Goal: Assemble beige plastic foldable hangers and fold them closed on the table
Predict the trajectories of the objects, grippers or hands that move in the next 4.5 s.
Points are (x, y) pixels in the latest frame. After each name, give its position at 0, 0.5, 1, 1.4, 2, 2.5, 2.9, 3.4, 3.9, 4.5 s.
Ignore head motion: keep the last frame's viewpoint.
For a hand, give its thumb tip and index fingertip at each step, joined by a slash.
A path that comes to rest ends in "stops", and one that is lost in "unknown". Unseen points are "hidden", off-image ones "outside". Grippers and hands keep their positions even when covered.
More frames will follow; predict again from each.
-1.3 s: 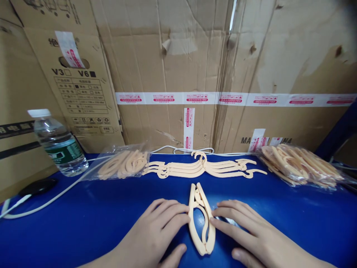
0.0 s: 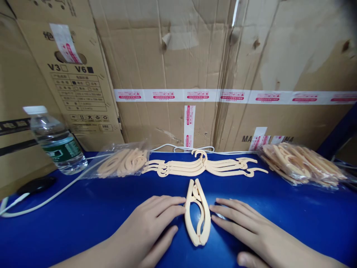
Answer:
beige foldable hanger: (204, 170) (204, 170) (204, 170) (204, 170) (209, 172) (215, 156) (217, 160) (202, 181) (200, 178) (215, 227)
left hand: (172, 225)/(194, 212) (171, 220)/(188, 215) (170, 220)/(188, 215) (168, 218)/(186, 215) (168, 217)/(183, 212) (167, 198)/(174, 190) (165, 191)/(157, 166) (171, 199)/(176, 186) (170, 196)/(175, 182) (174, 195)/(180, 185)
right hand: (230, 260)/(209, 221) (236, 256)/(211, 221) (242, 234)/(219, 207) (250, 184)/(238, 167) (246, 182)/(238, 177) (254, 176)/(252, 175) (262, 188)/(253, 183) (258, 200)/(238, 190) (268, 197)/(245, 181) (253, 190)/(242, 175)

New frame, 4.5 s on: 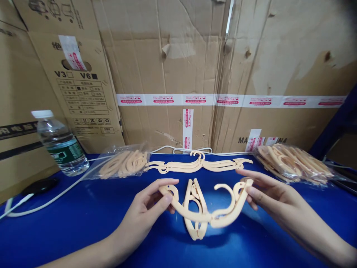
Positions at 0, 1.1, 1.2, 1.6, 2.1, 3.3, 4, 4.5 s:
beige foldable hanger: (195, 208) (195, 208) (195, 208) (195, 208) (195, 208) (192, 206) (187, 201) (186, 199)
beige foldable hanger: (210, 217) (206, 211) (206, 212) (207, 214) (209, 208) (217, 206) (211, 202) (209, 200)
left hand: (173, 191)/(179, 183) (187, 235)/(196, 200) (187, 243)/(196, 203) (192, 247)/(199, 195) (182, 243)/(191, 191) (189, 266)/(211, 233) (187, 262)/(207, 224) (182, 254)/(201, 215)
right hand: (245, 185)/(236, 173) (246, 256)/(221, 206) (247, 261)/(221, 208) (250, 266)/(221, 212) (253, 258)/(223, 210) (227, 233)/(212, 199) (230, 257)/(209, 214) (232, 261)/(211, 210)

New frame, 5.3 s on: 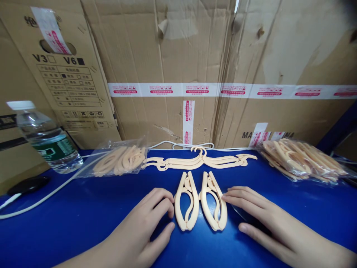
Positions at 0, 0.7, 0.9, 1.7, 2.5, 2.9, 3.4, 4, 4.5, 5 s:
beige foldable hanger: (202, 162) (202, 162) (202, 162) (202, 162) (202, 162) (202, 162) (209, 165) (227, 146) (207, 172) (205, 182)
left hand: (169, 223)/(174, 226) (168, 222)/(176, 221) (167, 216)/(173, 215) (165, 210)/(171, 210) (166, 209)/(173, 205) (166, 208)/(173, 205) (164, 209)/(171, 205) (166, 197)/(171, 186) (172, 203)/(175, 177) (170, 197)/(175, 186)
right hand: (239, 224)/(220, 197) (241, 219)/(223, 192) (240, 218)/(223, 193) (240, 216)/(223, 196) (242, 198)/(229, 175) (237, 183)/(232, 162) (244, 175)/(240, 177) (266, 167)/(261, 164) (253, 193)/(244, 192) (277, 196)/(248, 186)

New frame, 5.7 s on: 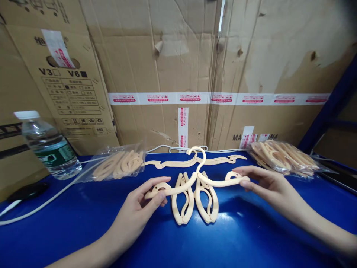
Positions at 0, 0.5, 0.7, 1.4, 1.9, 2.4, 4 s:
beige foldable hanger: (182, 200) (182, 200) (182, 200) (182, 200) (182, 200) (182, 200) (177, 193)
beige foldable hanger: (206, 199) (206, 199) (206, 199) (206, 199) (206, 199) (206, 199) (199, 193)
beige foldable hanger: (197, 176) (202, 222) (200, 226) (204, 213) (204, 208) (203, 205) (220, 194)
left hand: (167, 189)/(170, 180) (179, 202)/(177, 183) (180, 206)/(173, 182) (187, 243)/(194, 201) (188, 250)/(191, 194) (190, 254)/(193, 197) (190, 262)/(201, 216)
right hand: (238, 180)/(232, 173) (229, 208)/(231, 206) (233, 235)/(215, 215) (237, 244)/(215, 208) (240, 242)/(217, 201) (241, 248)/(218, 201) (226, 216)/(214, 181)

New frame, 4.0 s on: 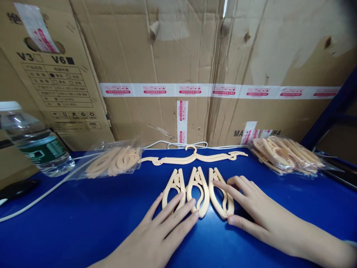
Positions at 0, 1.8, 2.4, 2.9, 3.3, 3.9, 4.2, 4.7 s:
right hand: (226, 217)/(214, 179) (234, 210)/(217, 187) (235, 211)/(219, 202) (232, 208)/(223, 209) (236, 202)/(231, 206) (236, 201)/(231, 206) (236, 200)/(231, 206) (236, 197)/(229, 199)

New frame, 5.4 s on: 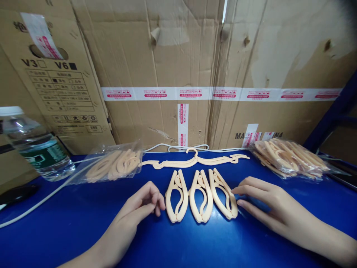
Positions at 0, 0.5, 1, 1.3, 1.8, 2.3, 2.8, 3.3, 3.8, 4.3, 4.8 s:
beige foldable hanger: (196, 159) (196, 159) (196, 159) (196, 159) (196, 159) (196, 160) (208, 146) (207, 160) (195, 178) (197, 181) (197, 176)
left hand: (156, 203)/(152, 207) (158, 198)/(155, 208) (158, 203)/(157, 211) (159, 199)/(156, 209) (154, 198)/(150, 207) (156, 194)/(161, 195) (155, 193)/(158, 201) (161, 191)/(147, 168) (166, 203)/(171, 192) (165, 203)/(169, 189) (165, 202)/(168, 189)
right hand: (240, 200)/(229, 197) (241, 199)/(232, 199) (241, 196)/(233, 196) (240, 180)/(234, 179) (231, 150)/(242, 166) (221, 162)/(220, 160) (243, 156)/(247, 160) (252, 181)/(243, 176) (251, 195)/(233, 187) (268, 198)/(238, 185) (251, 189)/(244, 175)

